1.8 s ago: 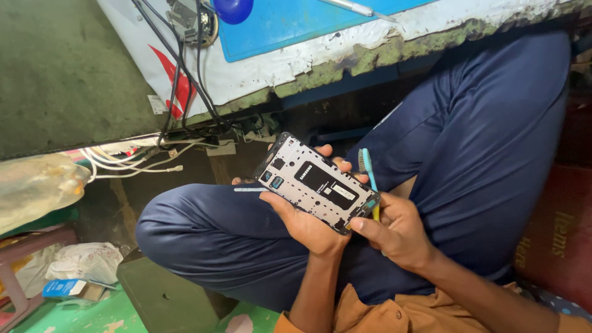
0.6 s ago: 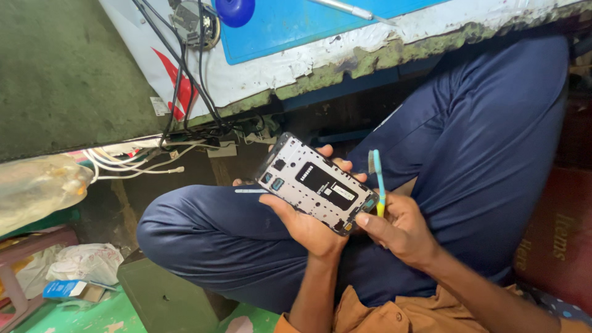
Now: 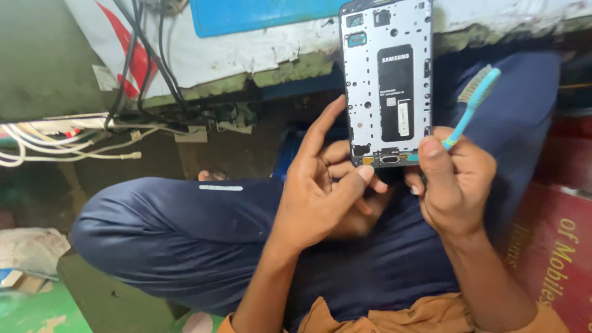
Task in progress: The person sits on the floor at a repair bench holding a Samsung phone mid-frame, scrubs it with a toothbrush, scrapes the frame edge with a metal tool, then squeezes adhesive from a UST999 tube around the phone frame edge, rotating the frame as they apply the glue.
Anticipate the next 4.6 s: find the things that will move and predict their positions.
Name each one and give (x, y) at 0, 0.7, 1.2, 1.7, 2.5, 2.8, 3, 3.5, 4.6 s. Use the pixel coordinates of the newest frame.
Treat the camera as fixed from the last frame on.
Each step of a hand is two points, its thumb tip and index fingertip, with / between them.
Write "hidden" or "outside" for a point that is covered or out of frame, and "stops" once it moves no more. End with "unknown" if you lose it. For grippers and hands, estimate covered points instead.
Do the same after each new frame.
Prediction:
Samsung phone mid-frame: (388, 81) (362, 94) (352, 97) (343, 92) (348, 91) (353, 90) (354, 91) (352, 91) (348, 100)
blue and yellow toothbrush: (446, 146) (424, 152) (418, 156) (406, 155) (411, 147) (416, 146) (417, 146) (416, 144) (411, 152)
left hand: (364, 171)/(339, 102) (360, 167)/(328, 111) (358, 173)/(319, 109) (363, 162)/(310, 93) (359, 165)/(314, 101) (365, 162)/(319, 100) (369, 161)/(325, 100) (369, 158)/(325, 100) (368, 166)/(330, 109)
right hand: (433, 142)/(413, 152) (404, 146)/(401, 171) (397, 149)/(386, 155) (384, 144)/(385, 145) (391, 142)/(387, 159) (396, 141)/(391, 157) (396, 141)/(392, 158) (395, 142)/(388, 152) (390, 147)/(387, 158)

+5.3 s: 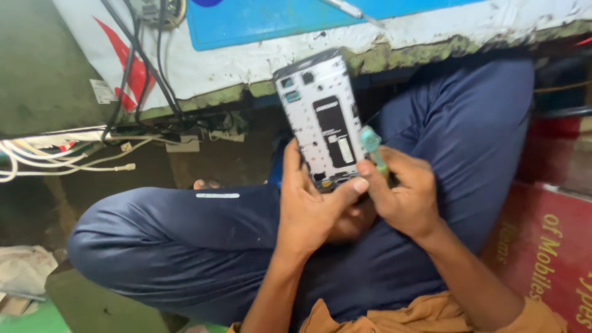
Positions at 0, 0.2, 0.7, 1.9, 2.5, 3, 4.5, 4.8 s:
Samsung phone mid-frame: (321, 120) (302, 129) (292, 129) (292, 112) (299, 107) (306, 24) outside outside
blue and yellow toothbrush: (382, 167) (373, 175) hidden hidden hidden outside stops
silver metal craft knife: (337, 4) (337, 4) (337, 4) (451, 150) (445, 173) (475, 69) (427, 55) (424, 51)
left hand: (357, 181)/(320, 136) (333, 178)/(308, 143) (286, 168)/(294, 136) (307, 165)/(283, 120) (312, 157)/(300, 124) (316, 78)/(244, 27) (295, 22)/(284, 4) (291, 19)/(280, 0)
right hand: (363, 163)/(365, 163) (355, 175)/(353, 150) (328, 2)/outside (439, 161)/(427, 165) (421, 183)/(419, 162) (425, 83)/(430, 67) (370, 64)/(381, 31) (364, 57)/(375, 27)

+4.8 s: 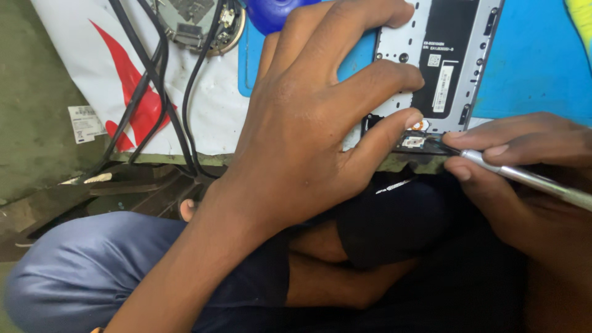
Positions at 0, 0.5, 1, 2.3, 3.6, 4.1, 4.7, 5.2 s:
Samsung phone mid-frame: (435, 39) (428, 33) (426, 29) (425, 22) (427, 24) (426, 26) (424, 26) (404, 13)
silver metal craft knife: (541, 183) (536, 173) (534, 164) (548, 147) (556, 110) (554, 104) (547, 138) (577, 205)
left hand: (404, 122)/(399, 96) (398, 124)/(395, 98) (395, 118)/(393, 93) (399, 114)/(396, 81) (389, 165)/(397, 91) (386, 167)/(398, 92) (383, 165)/(398, 91) (424, 149)/(409, 74)
right hand: (456, 161)/(496, 143) (454, 153)/(497, 142) (446, 148)/(488, 124) (448, 137)/(484, 118) (452, 126)/(465, 126) (447, 122)/(452, 117) (449, 142)/(478, 121) (479, 154)/(519, 153)

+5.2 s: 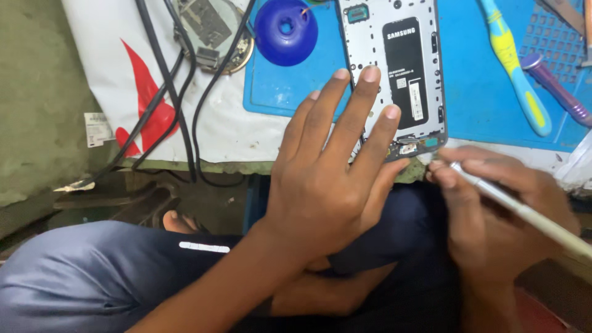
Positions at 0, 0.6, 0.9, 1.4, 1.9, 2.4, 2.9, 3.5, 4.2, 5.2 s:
silver metal craft knife: (518, 208) (506, 226) (468, 257) (445, 253) (431, 258) (485, 254) (520, 236) (538, 230) (553, 221) (521, 246)
left hand: (405, 163)/(396, 103) (413, 163)/(395, 112) (412, 162)/(395, 113) (398, 166)/(399, 113) (398, 168)/(401, 117) (400, 169)/(405, 115) (401, 168)/(407, 116) (403, 170)/(408, 117) (408, 165)/(406, 136) (409, 168)/(405, 133)
right hand: (447, 168)/(476, 168) (437, 176)/(462, 178) (423, 174)/(440, 183) (415, 174)/(431, 185) (407, 178)/(417, 184) (443, 174)/(467, 183) (454, 166)/(472, 175) (472, 164)/(492, 173) (473, 161)/(485, 164) (445, 176)/(471, 178)

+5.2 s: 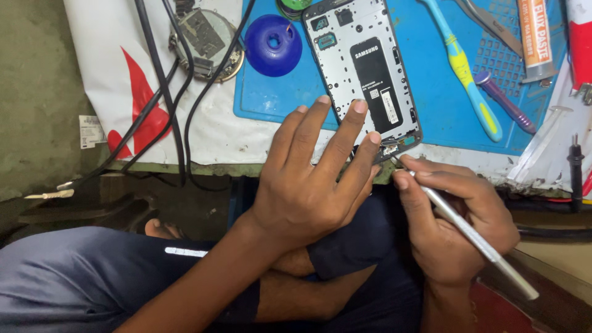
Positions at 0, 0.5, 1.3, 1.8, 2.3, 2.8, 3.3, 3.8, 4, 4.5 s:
Samsung phone mid-frame: (361, 74) (363, 73) (364, 72) (365, 72) (364, 74) (363, 73) (362, 78) (366, 90) stops
silver metal craft knife: (462, 225) (411, 238) (401, 244) (403, 241) (547, 238) (553, 95) (512, 133) stops
red and white adhesive tube: (581, 37) (581, 37) (581, 37) (581, 37) (581, 37) (581, 37) outside outside outside outside
left hand: (372, 166)/(368, 135) (371, 165)/(366, 133) (371, 169)/(364, 136) (369, 174)/(364, 142) (378, 182)/(381, 136) (397, 166)/(407, 152) (391, 163)/(399, 148) (387, 303)/(405, 293) (372, 291)/(386, 286) (388, 292)/(366, 285)
right hand: (403, 172)/(424, 173) (388, 175)/(395, 178) (379, 177)/(389, 182) (391, 176)/(394, 183) (469, 177)/(544, 176) (528, 132)/(591, 88) outside outside/(396, 289) outside/(405, 293) (433, 328)/(413, 262)

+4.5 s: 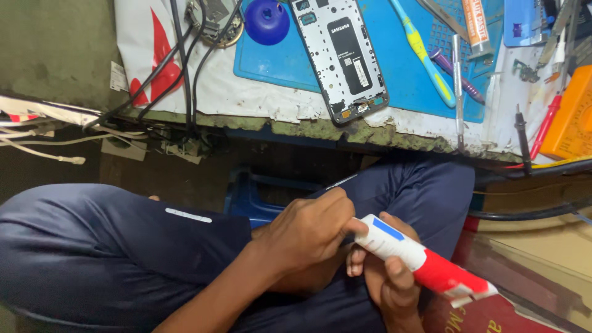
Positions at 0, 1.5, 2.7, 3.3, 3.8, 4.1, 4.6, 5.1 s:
red and white adhesive tube: (421, 261) (440, 163) (458, 129) (456, 135) (455, 138) (456, 136) stops
left hand: (361, 224)/(342, 223) (348, 106)/(343, 71) (336, 89)/(343, 75) (335, 91)/(344, 81) (343, 93)/(347, 85) stops
right hand: (403, 262)/(386, 213) (406, 154)/(411, 115) (415, 119)/(411, 101) (421, 121)/(412, 99) (420, 126)/(410, 105) (421, 120)/(408, 105) (424, 117)/(410, 105) (423, 116)/(409, 101)

